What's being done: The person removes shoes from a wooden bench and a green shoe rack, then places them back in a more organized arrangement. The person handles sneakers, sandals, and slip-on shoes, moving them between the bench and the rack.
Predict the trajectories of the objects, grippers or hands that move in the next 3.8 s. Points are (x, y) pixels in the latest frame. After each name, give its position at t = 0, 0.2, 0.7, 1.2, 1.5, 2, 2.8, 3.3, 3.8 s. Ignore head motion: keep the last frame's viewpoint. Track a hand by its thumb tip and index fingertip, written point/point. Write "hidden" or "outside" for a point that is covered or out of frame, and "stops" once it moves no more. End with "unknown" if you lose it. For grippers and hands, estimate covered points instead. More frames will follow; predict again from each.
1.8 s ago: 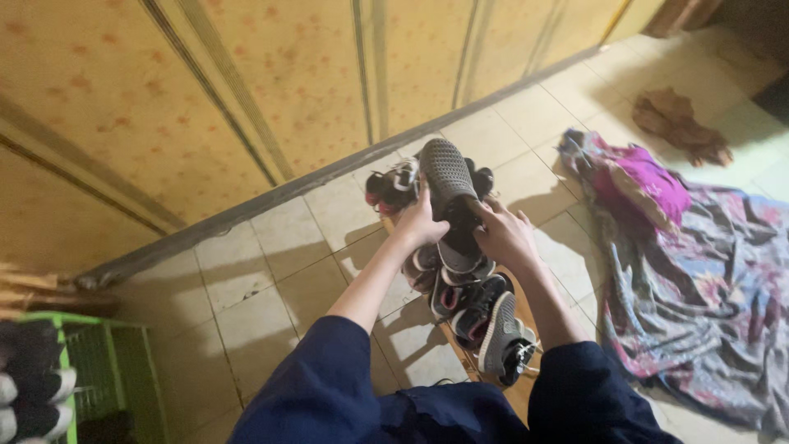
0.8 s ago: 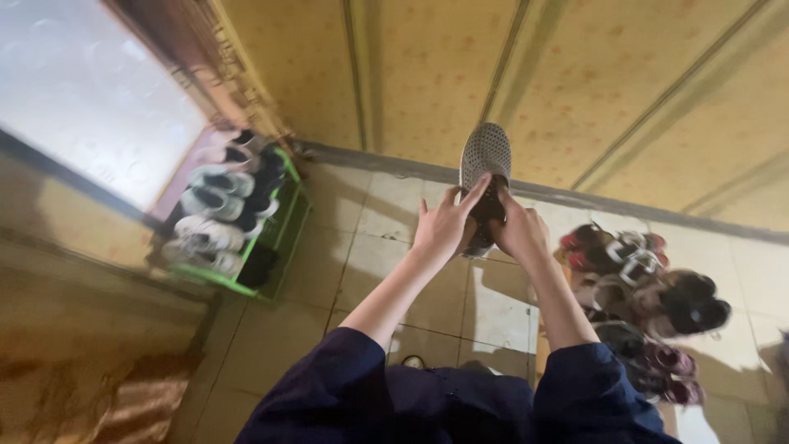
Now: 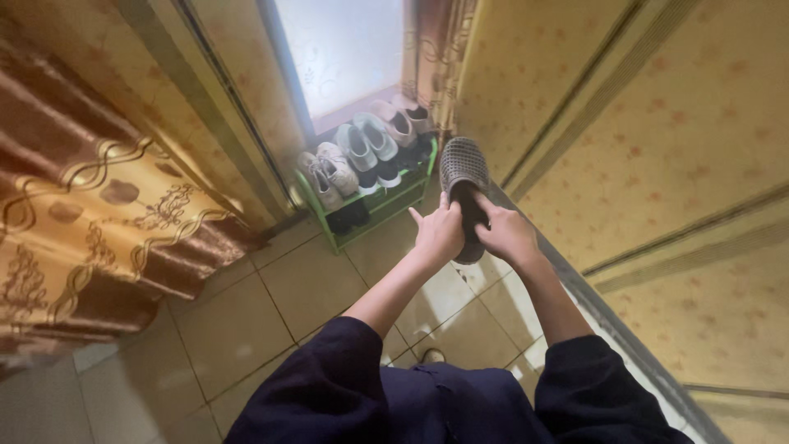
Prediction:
gray perforated clog: (465, 195) (426, 174) (343, 168) (306, 164) (304, 161) (307, 152) (315, 123) (314, 132) (314, 133)
left hand: (452, 230)/(452, 212) (427, 209)/(420, 191) (354, 199)/(345, 185) (322, 193)/(313, 182) (321, 192)/(315, 181) (325, 178)/(312, 165) (323, 178)/(322, 156) (327, 186)/(324, 163) (327, 189)/(323, 166)
right hand: (479, 228)/(476, 192) (443, 203)/(444, 185) (377, 216)/(372, 194) (339, 202)/(331, 182) (333, 200)/(326, 181) (337, 191)/(335, 174) (339, 163)/(333, 154) (341, 174)/(339, 165) (342, 175)/(329, 151)

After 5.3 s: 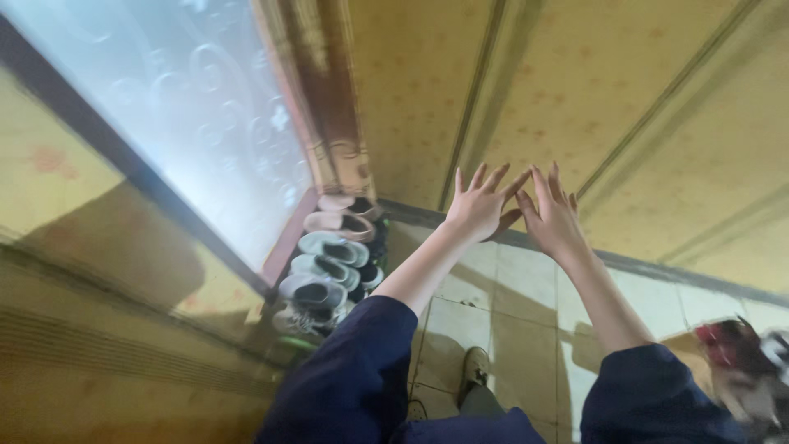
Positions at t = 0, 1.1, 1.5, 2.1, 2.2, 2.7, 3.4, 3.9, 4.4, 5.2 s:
left hand: (523, 216)/(528, 170) outside outside outside outside outside outside outside outside outside
right hand: (520, 194)/(535, 166) outside outside outside outside outside outside outside outside outside

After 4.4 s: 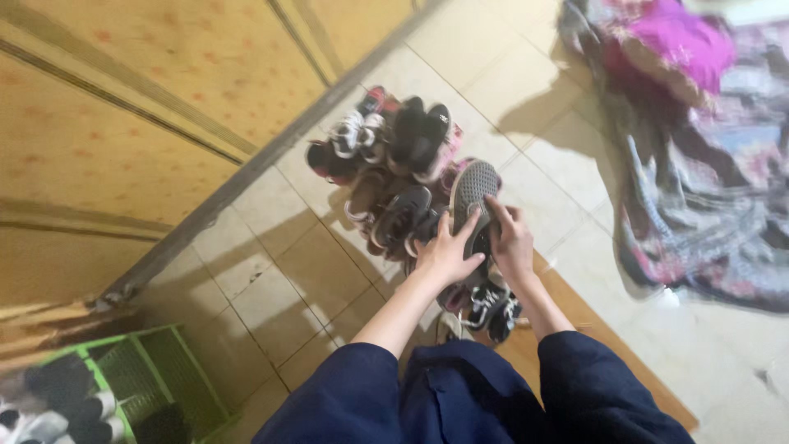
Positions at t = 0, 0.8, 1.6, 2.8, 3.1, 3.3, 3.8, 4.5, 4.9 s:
gray perforated clog: (473, 212) (53, 353) outside outside outside outside outside outside outside
left hand: (481, 260)/(476, 209) (176, 360)/(27, 341) outside outside outside outside outside outside outside
right hand: (494, 221)/(489, 197) (167, 360)/(140, 276) outside outside outside outside outside outside outside

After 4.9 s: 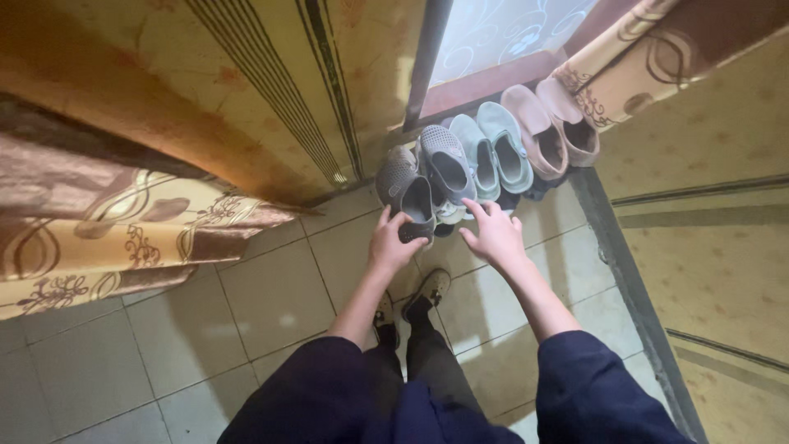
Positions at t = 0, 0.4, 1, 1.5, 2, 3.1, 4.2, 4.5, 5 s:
gray perforated clog: (448, 163) (446, 153) (447, 145) (455, 150) (452, 198) (452, 198) (452, 198) (452, 198) hidden
gray perforated clog: (407, 197) (408, 175) (408, 157) (417, 162) (421, 164) (421, 164) hidden hidden hidden
left hand: (425, 241)/(410, 223) (426, 212)/(409, 200) (425, 206)/(414, 189) (438, 212)/(429, 188) (450, 223)/(441, 190) (699, 48)/outside outside outside outside
right hand: (462, 234)/(467, 199) (456, 209)/(458, 176) (457, 196)/(461, 184) (465, 209)/(462, 179) (473, 220)/(472, 187) outside outside outside outside

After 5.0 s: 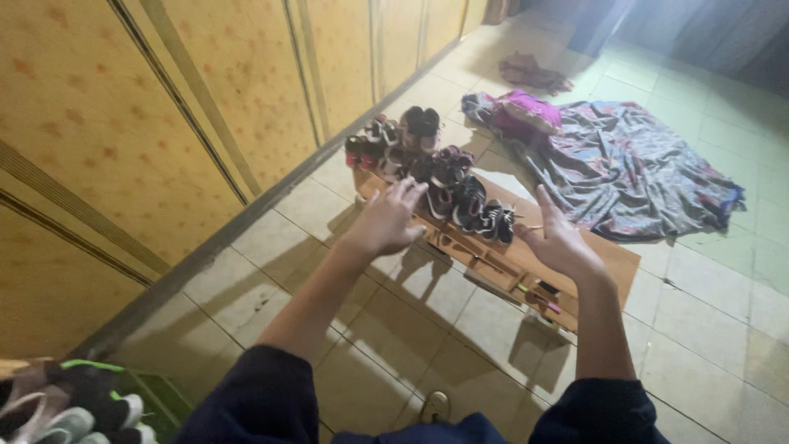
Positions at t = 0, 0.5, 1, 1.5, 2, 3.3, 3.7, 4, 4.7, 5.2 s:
pair of small black sneakers with white laces: (497, 222) (497, 222) (497, 222) (497, 222) (497, 222) (497, 222) (497, 222) (501, 216) (564, 239) (617, 280)
left hand: (425, 231)/(422, 182) (467, 236)/(464, 194) (476, 269)/(478, 242) (433, 216)/(430, 188) (431, 154)/(423, 124) (473, 177)/(467, 158) (479, 184)/(481, 165) (482, 188)/(484, 171) (508, 191)/(514, 175) (512, 195)/(518, 181)
right hand: (514, 228)/(544, 186) (580, 237)/(606, 208) (478, 274)/(492, 232) (441, 235)/(449, 197) (492, 180)/(531, 159) (528, 177)/(548, 163) (504, 190)/(514, 170) (488, 209)/(492, 189) (541, 219)/(553, 202) (582, 245)/(599, 230)

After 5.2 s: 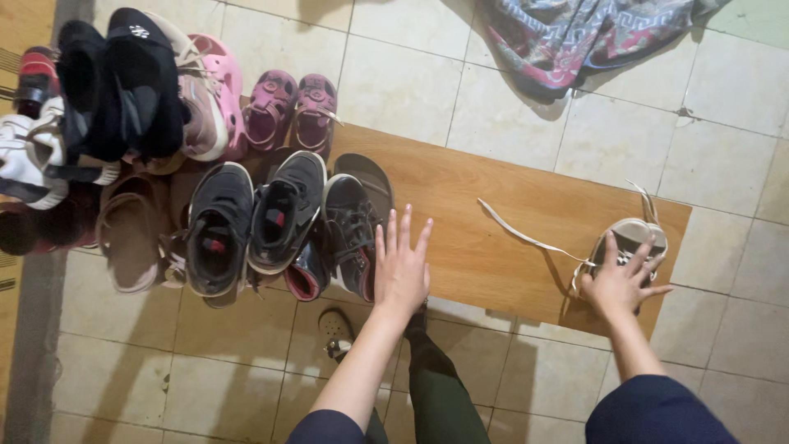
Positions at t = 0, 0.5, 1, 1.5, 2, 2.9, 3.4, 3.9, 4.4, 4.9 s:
pair of dark gray sneakers with white soles: (254, 220) (254, 220) (254, 220) (248, 214) (253, 210) (462, 201) (471, 207) (442, 219) stops
black lace-up sneaker with red lining: (353, 232) (353, 232) (352, 234) (349, 235) (352, 233) (563, 237) (580, 242) (560, 249) stops
black lace-up sneaker with red lining: (306, 269) (306, 269) (306, 269) (306, 269) (306, 269) (306, 269) (306, 269) (279, 237) (284, 233) (433, 183)
left hand: (423, 266)/(427, 219) (291, 246)/(262, 207) (309, 258)/(300, 229) (273, 263)/(243, 240) (269, 256)/(244, 243) (488, 245)/(476, 236) (481, 277)/(476, 236) (310, 283)/(277, 266) (287, 294)/(273, 279) (415, 273)/(403, 244)
right hand: (578, 271)/(610, 231) (371, 279)/(372, 234) (369, 268)/(368, 236) (366, 272)/(368, 238) (371, 267)/(371, 241) (579, 269)/(587, 251) (594, 273)/(614, 253) (416, 265)/(417, 231) (295, 294)/(296, 252) (433, 263)/(452, 217)

